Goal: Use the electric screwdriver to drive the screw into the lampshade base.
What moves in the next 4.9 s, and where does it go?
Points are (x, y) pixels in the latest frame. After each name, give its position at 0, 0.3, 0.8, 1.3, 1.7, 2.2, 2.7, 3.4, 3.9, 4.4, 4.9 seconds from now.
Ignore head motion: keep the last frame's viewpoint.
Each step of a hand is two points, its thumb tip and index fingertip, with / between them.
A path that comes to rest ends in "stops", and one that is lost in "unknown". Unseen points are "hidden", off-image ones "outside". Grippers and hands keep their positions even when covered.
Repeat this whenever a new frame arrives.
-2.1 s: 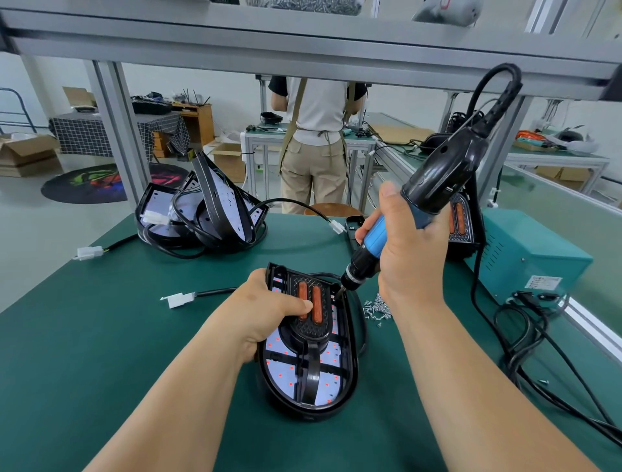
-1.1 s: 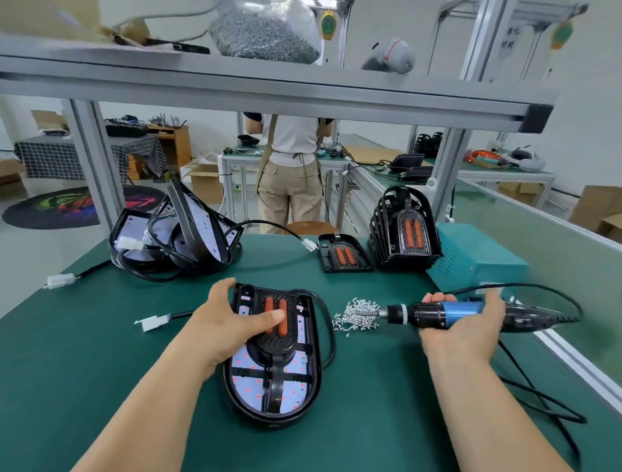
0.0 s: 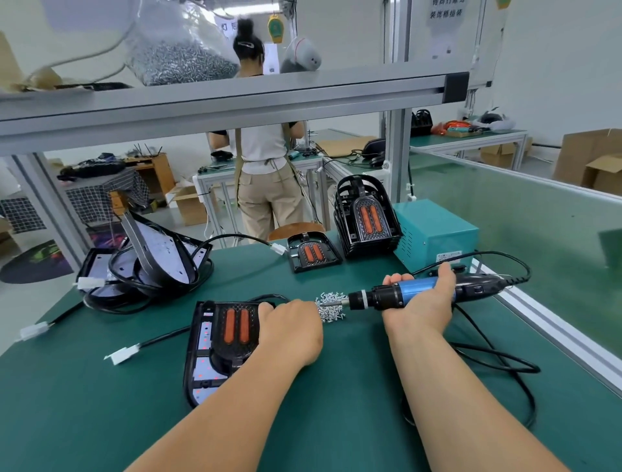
blue and black electric screwdriver: (426, 290) (426, 291) (424, 289) (423, 287) (425, 272) (422, 274) (353, 275) (324, 283) (298, 285) (215, 285) (157, 259)
black lamp assembly with orange-striped cover: (224, 350) (224, 350) (224, 350) (224, 350) (224, 350) (224, 350) (227, 362) (222, 353) (220, 354) (221, 357) (213, 368)
small silver screw: hidden hidden (318, 296) (318, 297) (318, 301) (312, 301) (248, 356) (224, 371) (202, 378) (163, 391) hidden
left hand: (299, 323)/(307, 330) (294, 304)/(307, 303) (313, 294)/(317, 299) (312, 294)/(319, 298) (312, 300)/(317, 303) (213, 278)/(206, 270) (223, 340)/(233, 331) (232, 326)/(239, 305) (233, 323)/(239, 302) (235, 325)/(238, 305) (229, 347)/(235, 327)
right hand: (436, 260)/(423, 274) (439, 259)/(422, 273) (439, 256)/(415, 271) (437, 256)/(414, 271) (434, 239)/(420, 256) (437, 241)/(421, 259) (367, 237)/(348, 259) (337, 245)/(322, 260) (308, 247)/(298, 248) (236, 249)/(229, 257) (148, 246)/(173, 247)

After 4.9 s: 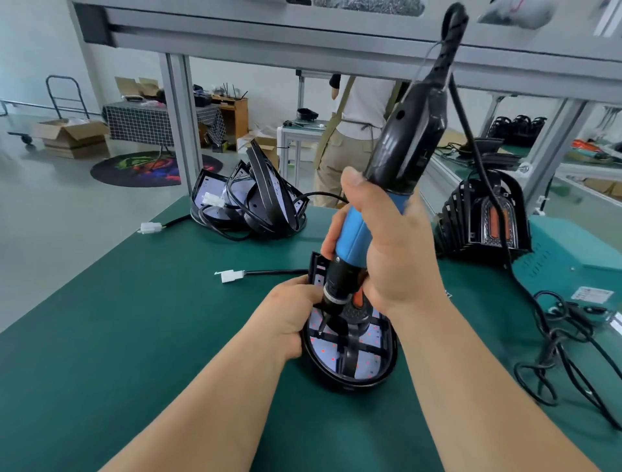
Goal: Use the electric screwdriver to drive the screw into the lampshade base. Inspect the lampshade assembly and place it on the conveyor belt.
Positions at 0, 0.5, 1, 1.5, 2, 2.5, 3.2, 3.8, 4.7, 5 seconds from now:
blue and black electric screwdriver: (381, 195) (386, 205) (389, 202) (388, 208) (402, 205) (490, 208) (508, 308) (514, 314) stops
black lamp assembly with orange-striped cover: (348, 323) (348, 324) (349, 324) (349, 326) (353, 327) (347, 308) (350, 297) (366, 287) (388, 273) (377, 272)
left hand: (336, 305)/(346, 287) (337, 306)/(348, 291) (337, 308)/(348, 292) (334, 307)/(344, 295) (339, 307)/(346, 291) (331, 290)/(337, 282) (324, 279)/(331, 274) (330, 272)/(335, 262) (276, 264)/(279, 273) (278, 250)/(290, 259)
right hand: (342, 178)/(347, 188) (342, 184)/(352, 191) (343, 180)/(351, 190) (340, 185)/(351, 194) (365, 181)/(374, 200) (489, 154)/(476, 191) (490, 295)/(501, 299) (415, 248)/(411, 275) (415, 258)/(397, 290) (403, 260)/(377, 277)

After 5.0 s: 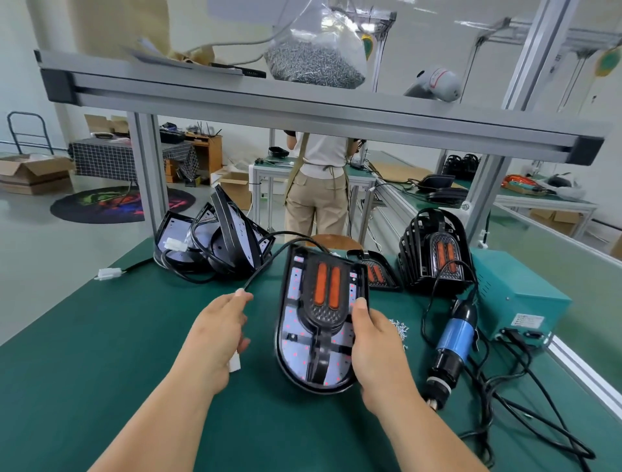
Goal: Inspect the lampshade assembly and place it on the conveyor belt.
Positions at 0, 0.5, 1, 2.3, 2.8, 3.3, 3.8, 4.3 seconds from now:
black lamp assembly with orange-striped cover: (323, 316) (354, 301) (306, 317) (278, 297) (265, 299) (310, 321) (338, 303) (327, 314)
left hand: (240, 293)/(252, 302) (259, 295)/(260, 273) (297, 322)/(311, 312) (249, 287)/(293, 289) (257, 282)/(297, 294) (286, 276)/(284, 289) (278, 323)/(287, 325) (325, 303)/(324, 306)
right hand: (357, 299)/(335, 316) (374, 298)/(351, 306) (344, 295)/(322, 304) (298, 351)/(284, 339) (357, 300)/(350, 285) (342, 298)/(323, 291) (374, 295)/(344, 300) (364, 302)/(337, 304)

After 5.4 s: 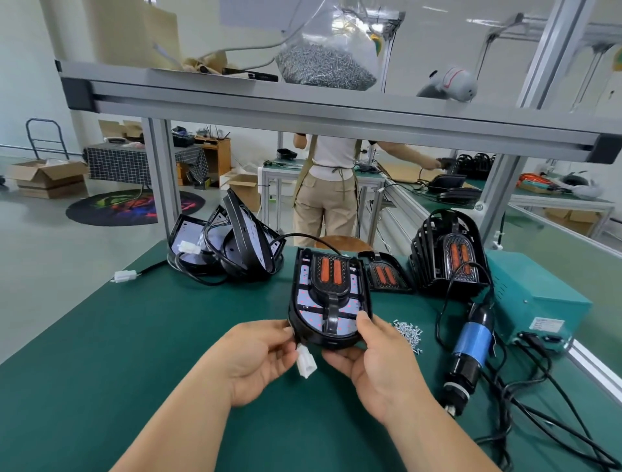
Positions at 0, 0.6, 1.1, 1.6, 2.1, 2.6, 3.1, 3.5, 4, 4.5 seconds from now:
black lamp assembly with orange-striped cover: (329, 297) (316, 303) (310, 295) (323, 296) (325, 300) (329, 286) (471, 290) outside hidden hidden
left hand: (294, 331)/(307, 331) (298, 293)/(317, 302) (298, 306)/(303, 302) (292, 305)/(297, 303) (294, 306)/(301, 307) (293, 297)/(301, 296) (423, 301)/(427, 299) outside unknown
right hand: (354, 312)/(333, 307) (343, 315)/(320, 315) (334, 315)/(320, 308) (342, 312)/(329, 306) (343, 312)/(329, 309) (350, 300)/(337, 292) (503, 312)/(488, 302) outside unknown

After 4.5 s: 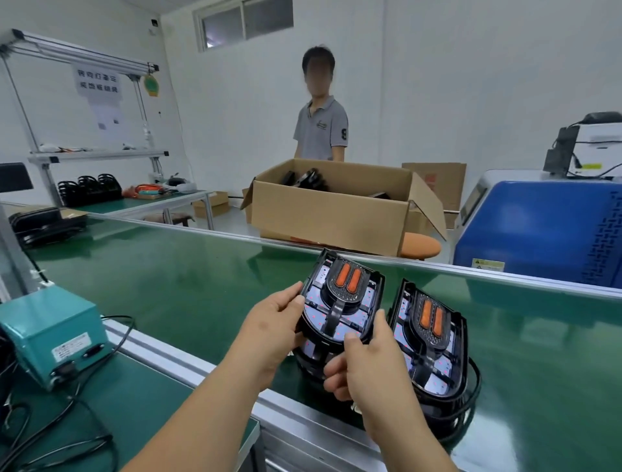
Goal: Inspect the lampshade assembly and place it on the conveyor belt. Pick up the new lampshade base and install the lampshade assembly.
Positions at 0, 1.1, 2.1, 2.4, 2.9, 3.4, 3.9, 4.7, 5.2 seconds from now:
left hand: (301, 295)/(308, 281) outside unknown
right hand: (350, 332)/(379, 297) outside outside outside outside outside outside outside outside

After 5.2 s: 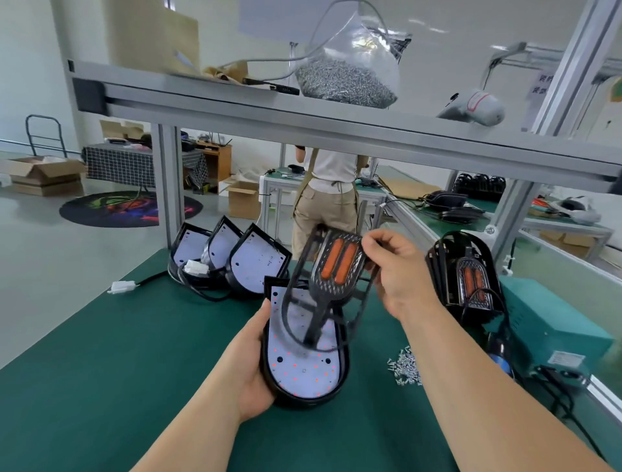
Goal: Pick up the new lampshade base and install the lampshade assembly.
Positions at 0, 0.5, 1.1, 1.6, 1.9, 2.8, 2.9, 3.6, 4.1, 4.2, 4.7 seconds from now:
black lampshade base with white LED board: (305, 346) (309, 346) (305, 340) (328, 318) (329, 311) (329, 337) (323, 353) (322, 336) (311, 350) stops
black lampshade cover with orange stripes: (330, 284) (309, 329) (305, 325) (333, 306) (337, 301) (339, 329) (333, 338) (331, 329) (323, 347) stops
left hand: (274, 294)/(310, 307) (304, 323)/(318, 325) (299, 326)/(303, 310) (318, 328)/(319, 313) (330, 354)/(320, 315) (253, 289)/(312, 321) (251, 288)/(306, 313) (304, 344)/(305, 325) (287, 359)/(291, 309) (285, 358)/(285, 308) (285, 350)/(282, 306)
right hand: (358, 242)/(362, 238) (319, 276)/(316, 276) (318, 318)/(313, 329) (325, 323)/(328, 315) (339, 315)/(325, 318) (366, 305)/(338, 300) (356, 311)/(329, 309) (354, 316)/(342, 312) (367, 304)/(341, 314) (367, 307)/(341, 316) (364, 302)/(337, 316)

